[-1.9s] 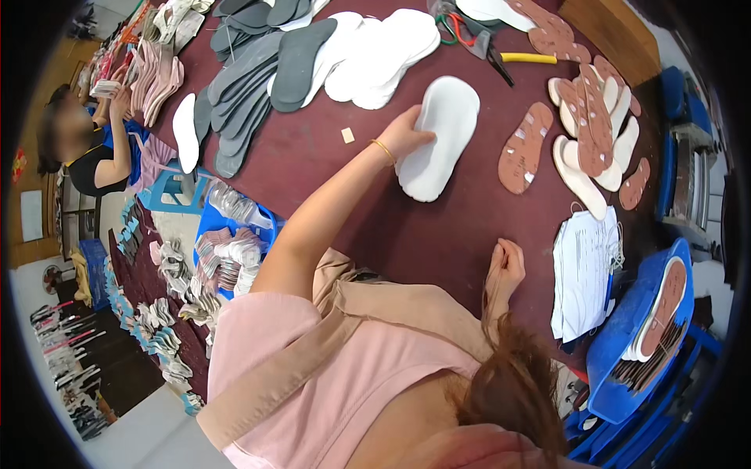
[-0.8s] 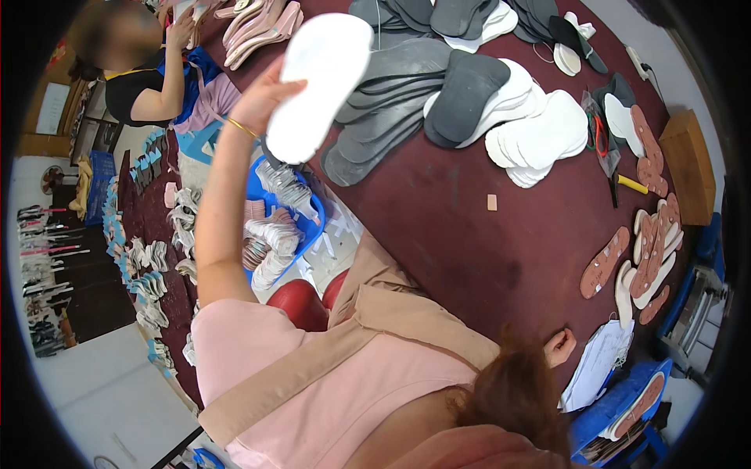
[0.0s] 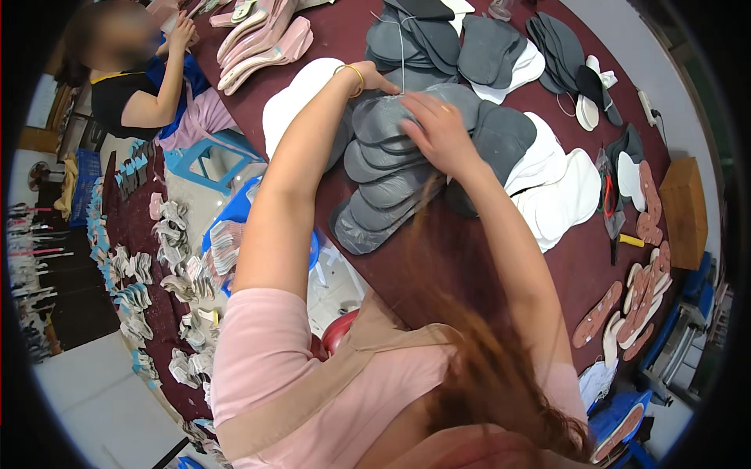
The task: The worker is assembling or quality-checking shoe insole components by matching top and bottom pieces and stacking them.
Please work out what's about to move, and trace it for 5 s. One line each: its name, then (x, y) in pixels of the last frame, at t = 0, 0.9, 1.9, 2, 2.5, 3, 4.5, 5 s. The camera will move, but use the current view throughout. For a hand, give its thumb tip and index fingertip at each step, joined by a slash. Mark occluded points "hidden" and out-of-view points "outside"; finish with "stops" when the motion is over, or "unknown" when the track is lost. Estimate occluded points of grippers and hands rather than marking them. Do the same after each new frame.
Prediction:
bundle of grey insoles: (404, 45) (331, 83) (434, 202) (472, 239) (534, 345) (549, 378) (549, 329) (545, 322)
thin white tie band: (402, 47) (344, 84) (433, 224) (474, 247) (530, 354) (538, 385) (506, 415) hidden
left hand: (391, 92)/(377, 84) (348, 53)/(327, 56) (423, 168)/(417, 161) (479, 213)/(468, 199) (546, 339)/(546, 319) (546, 370)/(545, 357) (541, 333)/(543, 321) (537, 350)/(534, 350)
right hand: (406, 123)/(406, 99) (355, 65)/(347, 44) (453, 219)/(458, 217) (491, 254)/(495, 259) (494, 423)/(495, 422) (536, 392)/(539, 393) (493, 416)/(495, 418) (476, 446)/(475, 446)

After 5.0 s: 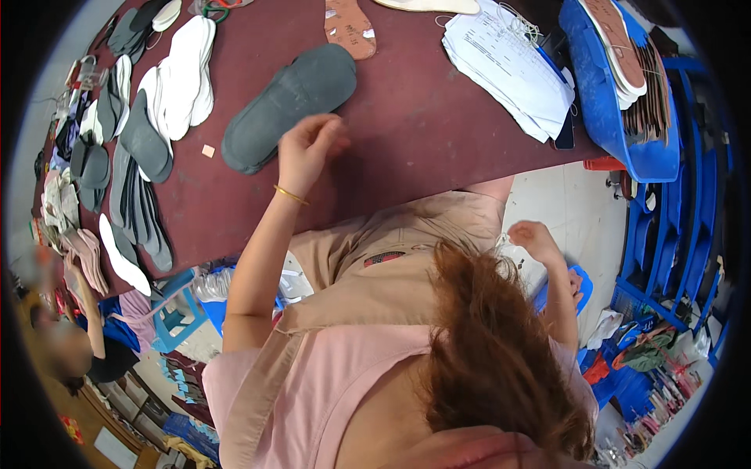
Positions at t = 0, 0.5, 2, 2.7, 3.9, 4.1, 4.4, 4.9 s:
bundle of grey insoles: (289, 106) (289, 106) (263, 110) (266, 113) (285, 111) stops
grey insole: hidden hidden (258, 105) (252, 102) (211, 92) stops
grey insole: hidden hidden hidden hidden (278, 108) (277, 106) (281, 104) (184, 126)
left hand: (335, 120)/(340, 121) (313, 128)/(301, 98) (302, 110)/(298, 107) (274, 95)/(271, 95) (336, 104)/(332, 102) (331, 94)/(329, 94) (324, 87)/(321, 86) (141, 141)/(146, 133)
right hand: (507, 237)/(507, 237) (469, 85)/(474, 69) (314, 67)/(311, 61) (318, 56)/(317, 57) (374, 65)/(372, 78) (355, 91)/(353, 91) (347, 92)/(346, 88) (324, 100)/(327, 94)

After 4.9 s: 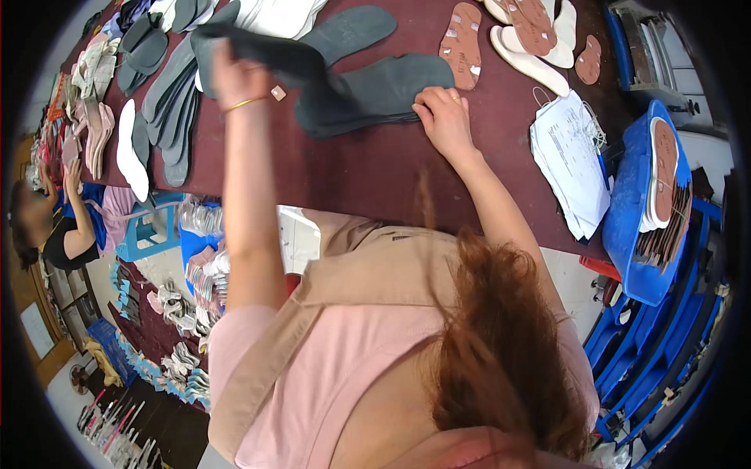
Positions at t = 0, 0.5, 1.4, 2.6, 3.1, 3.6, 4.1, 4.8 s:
grey insole: (272, 59) (401, 165) (395, 170) (400, 159) (237, 158) (243, 152) stops
brown insole board: (461, 46) (493, 21) (406, 164) (408, 156) (234, 151) stops
grey insole: hidden (370, 92) (370, 92) (370, 92) (366, 89) (367, 87) (575, 70) (432, 156)
brown insole board: hidden hidden hidden hidden hidden (523, 16) (523, 16) outside
left hand: (219, 49)/(228, 44) (402, 167)/(410, 156) (365, 203)/(348, 162) (398, 184)/(402, 150) (249, 161)/(229, 138) (362, 147)/(361, 137) (378, 108)/(365, 94) (387, 164)/(390, 137)
right hand: (409, 105)/(413, 101) (474, 31)/(498, 29) (463, 142)/(471, 130) (446, 117)/(457, 108) (366, 114)/(368, 108) (365, 106)/(365, 101) (572, 100)/(564, 76) outside

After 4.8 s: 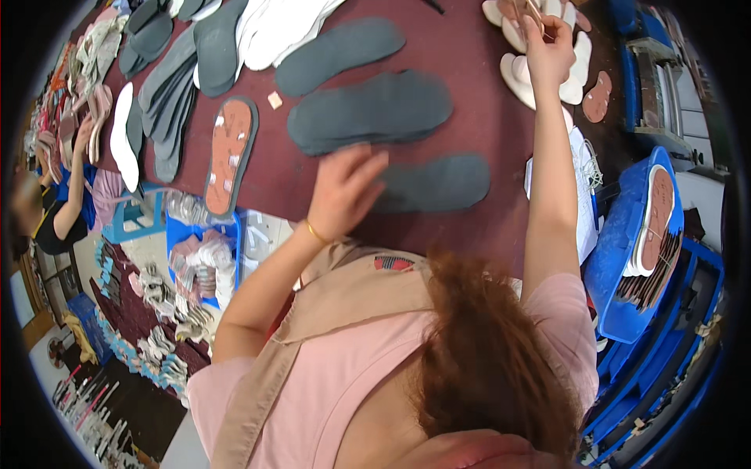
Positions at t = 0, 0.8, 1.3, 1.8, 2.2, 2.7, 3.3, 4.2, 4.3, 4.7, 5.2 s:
grey insole: (422, 184) (422, 181) (427, 181) (424, 180) (394, 184) (222, 165) stops
brown insole board: (524, 14) (423, 182) (429, 180) (439, 180) (347, 168) (213, 163) (219, 170) stops
grey insole: (370, 106) (370, 106) (370, 106) (370, 106) (370, 106) (363, 105) (538, 77) (403, 183) (403, 183) (410, 174) (410, 174)
brown insole board: hidden hidden hidden hidden hidden (535, 56) (488, 78) (398, 129) (419, 167) (415, 175) (414, 173)
left hand: (376, 185)/(382, 161) (372, 201)/(371, 162) (391, 205)/(402, 173) (421, 201)/(441, 179) (378, 162)/(408, 165) (256, 153)/(246, 138) (362, 121)/(351, 107) (352, 140)/(352, 105) (348, 164)/(351, 130) (365, 203)/(364, 170) (365, 201)/(374, 165)
right hand: (528, 21)/(544, 25) (486, 161)/(489, 158) (480, 162)/(487, 160) (466, 131)/(481, 120) (417, 192)/(415, 168) (363, 127)/(362, 117) (539, 98)/(533, 87) (458, 137)/(461, 116) (452, 171)/(453, 146) (472, 154)/(477, 143) (466, 155)/(477, 147)

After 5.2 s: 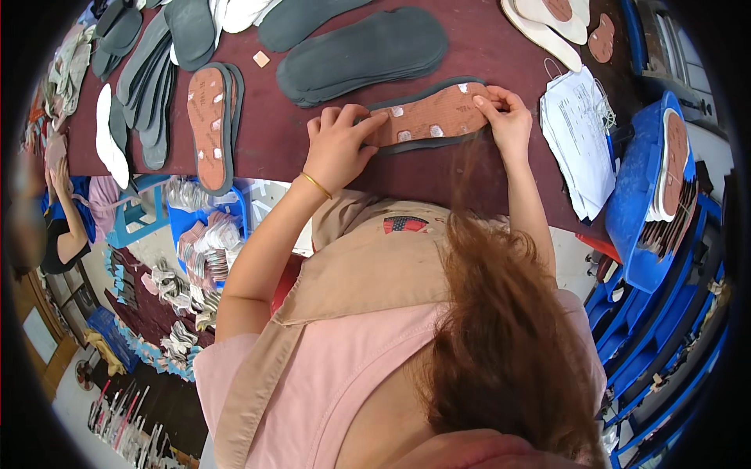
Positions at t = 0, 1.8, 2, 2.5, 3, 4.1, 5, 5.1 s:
grey insole: (420, 118) (202, 124) stops
brown insole board: (425, 117) (196, 122) stops
grey insole: (361, 50) (352, 53) (355, 49) outside (448, 130) (432, 132) stops
brown insole board: hidden outside outside outside outside outside (433, 132) (434, 132)
left hand: (373, 153)/(380, 112) (310, 118)/(307, 107) (337, 116)/(337, 104) (359, 87)/(346, 64) (436, 135)/(439, 125) (390, 79)/(390, 40) (374, 154)/(379, 119) (375, 154)/(382, 121)
right hand: (477, 98)/(487, 90) (353, 78)/(352, 78) (351, 82)/(353, 81) (538, 1)/outside (465, 113)/(472, 105) (548, 3)/(566, 1) (489, 116)/(502, 108) (490, 117)/(503, 108)

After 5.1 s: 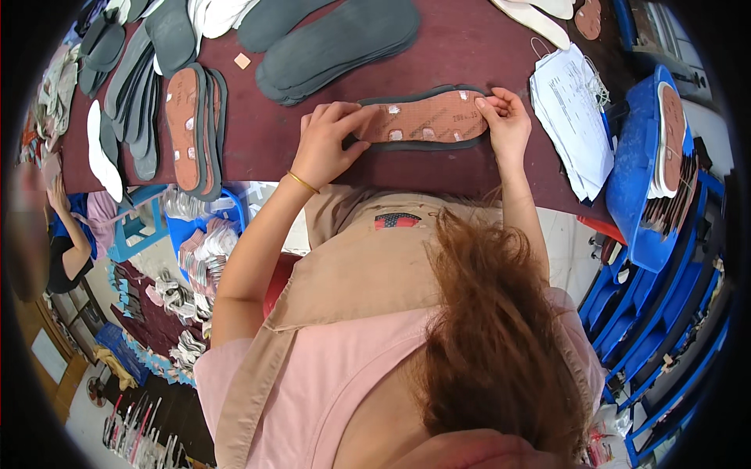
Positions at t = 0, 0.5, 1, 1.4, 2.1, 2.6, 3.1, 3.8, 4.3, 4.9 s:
grey insole: (418, 120) (421, 118) (217, 104) (194, 122) (194, 122) (194, 122) (194, 122) (194, 122) (194, 122) hidden
brown insole board: (422, 118) (426, 117) (211, 102) (188, 121) (188, 121) (188, 121) (188, 121) (188, 121) (188, 121) hidden
grey insole: (337, 43) (337, 43) (337, 43) (332, 39) outside (440, 97) (447, 114) (444, 99) (448, 100) (201, 102)
brown insole board: hidden hidden hidden hidden hidden hidden (462, 86) (445, 99) (453, 103) (192, 96)
left hand: (364, 146)/(367, 111) (409, 139)/(428, 111) (210, 124)/(213, 101) (306, 119)/(303, 104) (346, 77)/(319, 64) outside (398, 115)/(402, 91) (376, 100)/(383, 54) (433, 121)/(449, 100) (208, 123)/(185, 101)
right hand: (479, 100)/(492, 91) (438, 79)/(456, 56) (336, 59)/(336, 49) (324, 59)/(326, 58) outside (462, 100)/(474, 95) (519, 105)/(520, 90) (505, 115)/(505, 113) (500, 104)/(517, 88) (335, 63)/(326, 55)

